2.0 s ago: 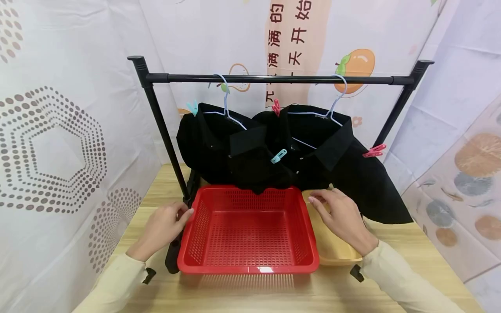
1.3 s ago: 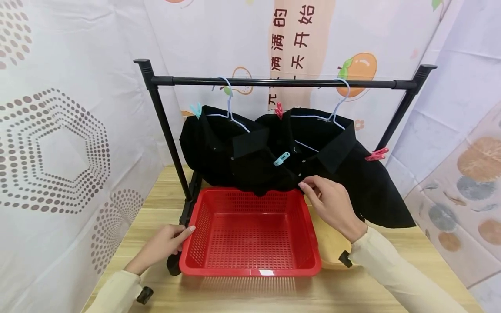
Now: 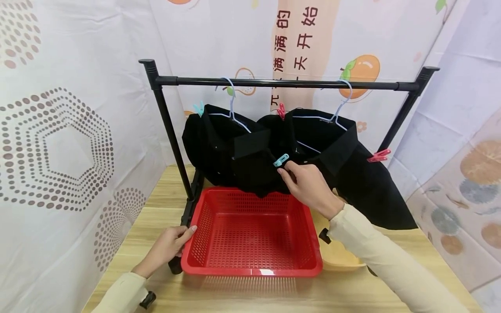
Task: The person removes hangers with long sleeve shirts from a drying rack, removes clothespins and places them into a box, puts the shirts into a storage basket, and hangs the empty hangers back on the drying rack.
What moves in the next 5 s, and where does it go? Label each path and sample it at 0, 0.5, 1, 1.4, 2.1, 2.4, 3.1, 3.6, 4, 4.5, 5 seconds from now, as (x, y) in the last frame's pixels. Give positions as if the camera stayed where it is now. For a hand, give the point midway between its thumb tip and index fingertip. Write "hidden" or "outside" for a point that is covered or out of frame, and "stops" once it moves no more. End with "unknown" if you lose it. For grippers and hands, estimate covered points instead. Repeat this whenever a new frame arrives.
black collared shirt: (236, 156) (235, 156) (239, 155) (248, 146) (272, 165) (273, 170) (272, 185) (273, 184) (265, 196) (255, 214) (250, 223)
light blue hanger: (232, 116) (232, 116) (234, 114) (246, 102) (276, 118) (279, 124) (272, 149) (277, 145) (269, 160) (258, 184) (255, 200)
teal clothespin: (281, 160) (281, 159) (289, 150) (303, 144) (343, 159) (346, 161) (343, 176) (353, 176) (344, 188) (327, 208) (318, 220)
teal clothespin: (199, 110) (199, 109) (201, 114) (209, 99) (224, 121) (224, 130) (217, 162) (215, 158) (205, 175) (199, 201) (202, 217)
right hand: (282, 176) (281, 173) (288, 166) (300, 158) (341, 172) (345, 175) (344, 191) (354, 192) (345, 205) (330, 226) (320, 235)

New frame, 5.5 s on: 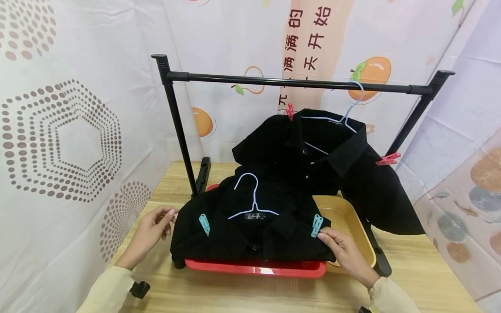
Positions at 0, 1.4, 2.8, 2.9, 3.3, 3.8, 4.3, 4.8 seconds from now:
left hand: (172, 214) (200, 234) (197, 233) stops
right hand: (319, 242) (318, 238) (315, 227) (315, 227) (314, 229) (316, 231) (322, 226) (320, 219)

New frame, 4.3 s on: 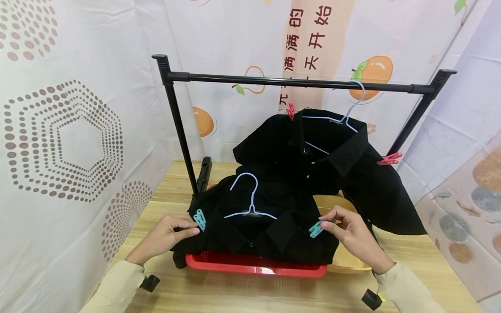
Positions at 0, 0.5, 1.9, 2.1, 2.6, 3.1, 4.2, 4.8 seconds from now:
teal clothespin: (316, 229) (316, 220) (330, 214) (333, 213) (340, 212) (348, 215) (345, 225) (345, 229)
right hand: (322, 226) (321, 219) (335, 213) (338, 212) (345, 212) (348, 214) (340, 231) (340, 234)

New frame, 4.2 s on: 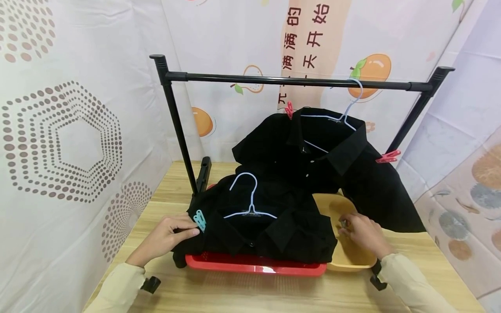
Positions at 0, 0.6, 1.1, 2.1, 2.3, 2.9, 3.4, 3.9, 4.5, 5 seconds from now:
black collared shirt: (254, 227) (254, 227) (254, 227) (254, 226) (254, 226) (254, 225) (254, 225) (252, 226) (245, 226) (232, 226)
light blue hanger: (252, 207) (252, 207) (252, 207) (252, 206) (252, 206) (252, 206) (253, 206) (253, 206) (253, 205) (254, 195)
teal clothespin: (344, 223) (344, 228) (340, 234) stops
right hand: (340, 230) (340, 233) (340, 229) (330, 222) (328, 220) (311, 220) (292, 222) (273, 223) (248, 225) (232, 224)

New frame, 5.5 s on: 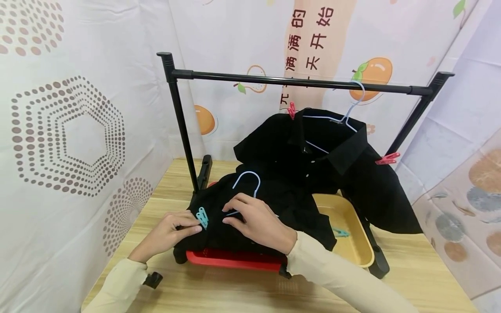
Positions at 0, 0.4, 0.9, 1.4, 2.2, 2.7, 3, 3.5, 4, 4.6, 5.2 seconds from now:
black collared shirt: (270, 196) (274, 205) (270, 209) (261, 221) (259, 221) (258, 221) (259, 221) (262, 220) (266, 220) (271, 207) (267, 198)
light blue hanger: (255, 193) (255, 196) (255, 203) (254, 206) (254, 206) (254, 205) (254, 205) (254, 205) (254, 204) stops
teal clothespin: (203, 217) (203, 217) (203, 217) (200, 221) (203, 222) (203, 223) (202, 223) (203, 221) (208, 223) (217, 225) (228, 225)
right hand: (221, 218) (211, 215) (203, 223) (194, 225) (194, 227) (197, 226) (196, 226) (195, 224) (200, 227) (210, 230) (221, 229)

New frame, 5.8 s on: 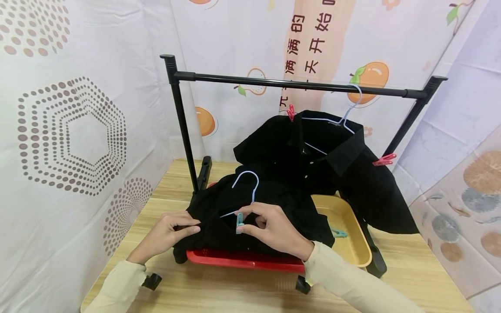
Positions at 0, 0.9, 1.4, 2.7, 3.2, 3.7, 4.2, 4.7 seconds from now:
black collared shirt: (231, 222) (248, 223) (253, 223) stops
teal clothespin: (240, 223) (258, 219) (265, 218) (291, 210) (303, 208) (313, 208) (323, 210) (333, 211)
right hand: (235, 225) (255, 221) (262, 217) (294, 210) (308, 206) (318, 206) (328, 208) (336, 211)

